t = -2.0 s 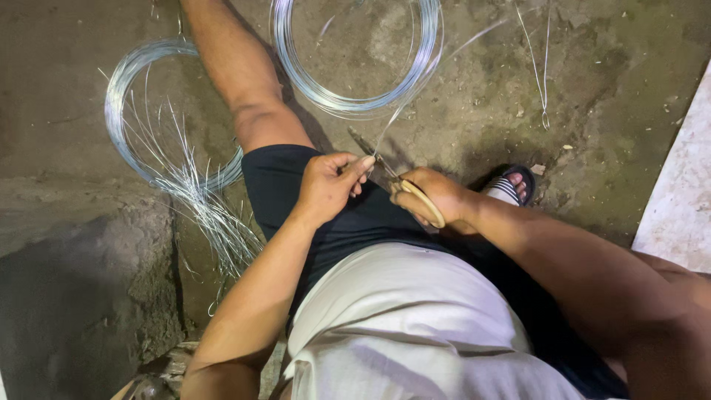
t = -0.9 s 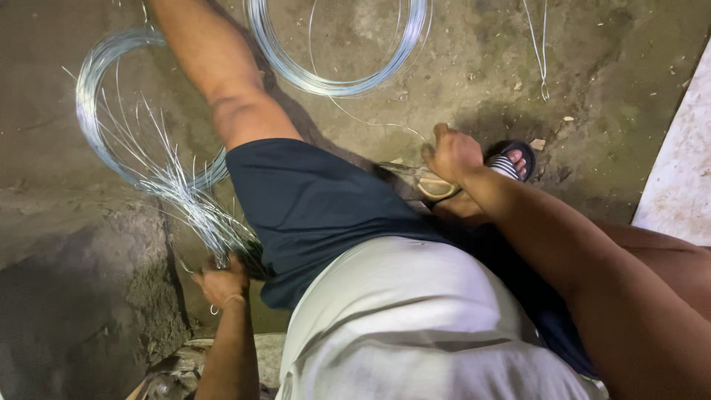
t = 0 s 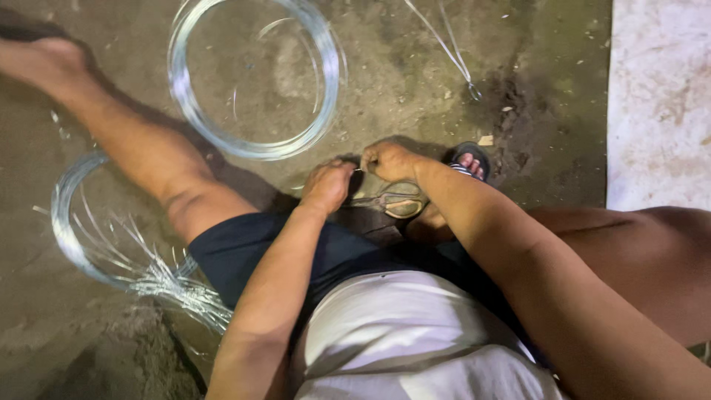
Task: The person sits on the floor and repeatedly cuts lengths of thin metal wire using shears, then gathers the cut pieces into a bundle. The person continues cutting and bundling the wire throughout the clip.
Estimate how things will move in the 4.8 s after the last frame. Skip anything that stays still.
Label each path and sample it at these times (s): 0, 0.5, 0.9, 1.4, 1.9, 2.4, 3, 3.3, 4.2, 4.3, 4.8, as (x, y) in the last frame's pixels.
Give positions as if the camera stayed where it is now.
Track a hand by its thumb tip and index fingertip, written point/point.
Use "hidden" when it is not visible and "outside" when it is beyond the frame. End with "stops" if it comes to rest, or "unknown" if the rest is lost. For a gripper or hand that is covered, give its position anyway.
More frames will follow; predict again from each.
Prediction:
looped wire piece: (453, 53) (453, 53) (444, 59) (352, 86) (361, 97) (378, 86) (372, 98) (366, 107) (379, 145) (381, 142) (353, 120)
left hand: (350, 172)/(353, 165) (354, 153)/(355, 146) (352, 130)/(346, 125) (325, 125)/(318, 119) (346, 126)/(328, 100) (353, 135)/(351, 121) (349, 142)/(349, 128) (345, 142)/(350, 131) (354, 173)/(355, 161) (352, 174)/(353, 160) (331, 142)/(327, 126)
right hand: (369, 169)/(365, 169) (462, 111)/(463, 99) (449, 67)/(451, 63) (365, 73)/(353, 58) (367, 118)/(356, 93) (386, 94)/(375, 82) (389, 100)/(370, 99) (389, 112)/(376, 108) (372, 132)/(368, 122) (370, 134)/(364, 127) (365, 143)/(361, 130)

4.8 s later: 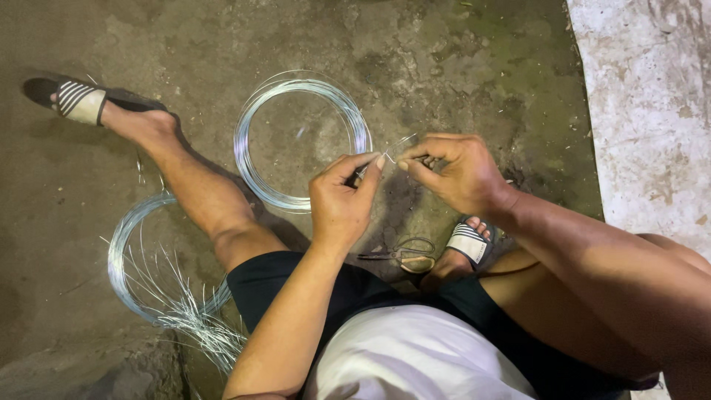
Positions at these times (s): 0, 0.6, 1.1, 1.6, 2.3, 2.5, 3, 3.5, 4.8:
looped wire piece: (394, 156) (423, 181) (400, 157) (417, 191) (400, 168) (398, 166) (394, 169) (414, 199) (403, 188)
left hand: (381, 163)/(379, 153) (402, 192)/(406, 181) (387, 173)/(386, 162) (397, 201)/(399, 192) (387, 181)/(389, 174) (385, 180)/(384, 171) (385, 186)/(383, 175) (397, 208)/(399, 201) (389, 201)/(391, 189)
right hand: (405, 168)/(403, 159) (418, 171)/(413, 166) (403, 172)/(398, 170) (410, 183)/(407, 189) (405, 172)/(395, 171) (403, 178)/(394, 179) (404, 184)/(407, 181) (409, 195)/(408, 198) (413, 201)/(405, 202)

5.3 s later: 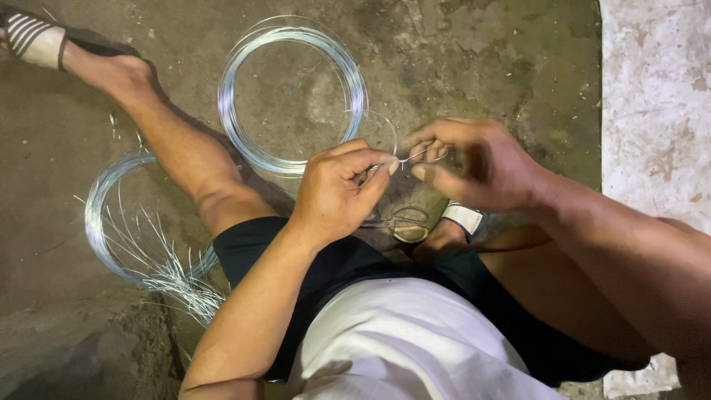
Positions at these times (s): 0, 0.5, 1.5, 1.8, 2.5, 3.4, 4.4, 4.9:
metal shears: (398, 224) (398, 224) (398, 224) (398, 224) (398, 224) (398, 224) (393, 221) (357, 164)
looped wire piece: (407, 159) (404, 164) (408, 176) (404, 172) (378, 148) (288, 141) (256, 213) (254, 220)
left hand: (389, 171)/(392, 159) (394, 176)/(396, 165) (395, 191)/(405, 174) (390, 189)/(399, 173) (372, 147)/(375, 129) (267, 102)/(279, 95) (252, 164)/(265, 141) (258, 171)/(273, 150)
right hand: (418, 173)/(406, 159) (414, 170)/(413, 167) (414, 167)/(416, 185) (418, 170)/(417, 182) (403, 151)/(401, 148) (416, 201)/(417, 193) (409, 220)/(402, 210) (366, 188)/(355, 180)

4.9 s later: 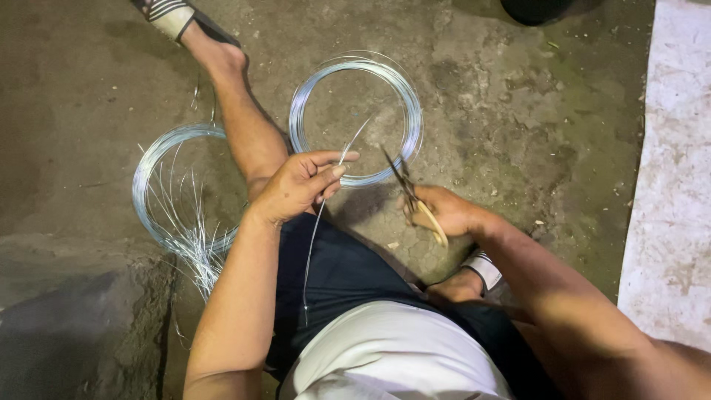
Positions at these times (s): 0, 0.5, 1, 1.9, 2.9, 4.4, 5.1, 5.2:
metal shears: (412, 198) (390, 177) (394, 176) (418, 245) (401, 256) stops
bundle of cut wires: (198, 253) (198, 253) (198, 253) (198, 253) (198, 253) (204, 337) (293, 259) (310, 254)
looped wire piece: (319, 213) (326, 217) (330, 219) (157, 262) hidden hidden hidden hidden
left hand: (341, 173)/(357, 159) (356, 183)/(373, 170) (356, 181)/(371, 171) (140, 221)/(148, 230) (266, 303)/(210, 291) (248, 370)/(242, 364) (309, 304)/(292, 278) (264, 284)/(267, 274)
right hand: (413, 221)/(405, 211) (385, 200)/(382, 191) (385, 193)/(390, 194) (438, 243)/(439, 229) (473, 198)/(476, 180) (461, 208)/(455, 190) (295, 254)/(298, 262) (306, 243)/(311, 259)

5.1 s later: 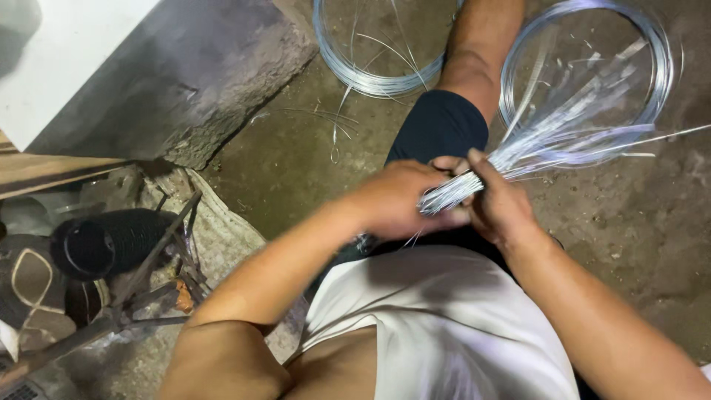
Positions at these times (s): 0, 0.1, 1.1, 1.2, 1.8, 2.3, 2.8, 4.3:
bundle of cut wires: (505, 161) (504, 168) (579, 100) (608, 96) (579, 77) (591, 73) (569, 86) (519, 52)
thin wire strand: (311, 112) (311, 112) (325, 56) (297, 47) outside outside (474, 6) hidden
left hand: (446, 206)/(447, 170) (407, 149)/(411, 143) (293, 101)/(292, 88) (290, 55)/(290, 51) (415, 34)/(430, 27) (424, 10)/(440, 5) (451, 32)/(464, 34) (521, 45)/(522, 40)
right hand: (471, 152)/(458, 161) (483, 151)/(471, 168) (598, 53)/(571, 82) (664, 26)/(634, 60) (526, 75)/(518, 93) (567, 49)/(545, 72) (504, 88)/(505, 84) (653, 155)/(607, 111)

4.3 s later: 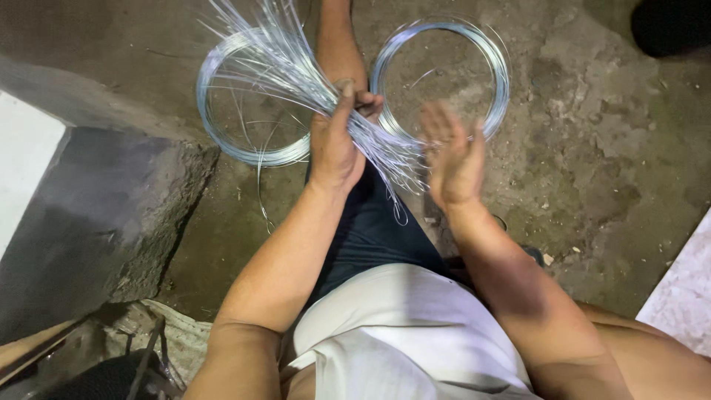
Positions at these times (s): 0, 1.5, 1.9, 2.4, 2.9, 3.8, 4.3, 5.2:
bundle of cut wires: (331, 102) (353, 115) (364, 118) (367, 119) (372, 125) (369, 132) (376, 142) (361, 127)
left hand: (347, 90)/(349, 84) (371, 138)/(378, 73) (383, 140)/(392, 90) (383, 148)/(396, 98) (383, 156)/(400, 120) (381, 158)/(397, 133) (379, 150)/(395, 113) (377, 139)/(383, 102)
right hand: (489, 125)/(449, 104) (423, 156)/(412, 144) (394, 130)/(397, 122) (401, 145)/(404, 120) (405, 143)/(402, 125) (390, 146)/(390, 137) (401, 162)/(402, 155) (423, 173)/(420, 159)

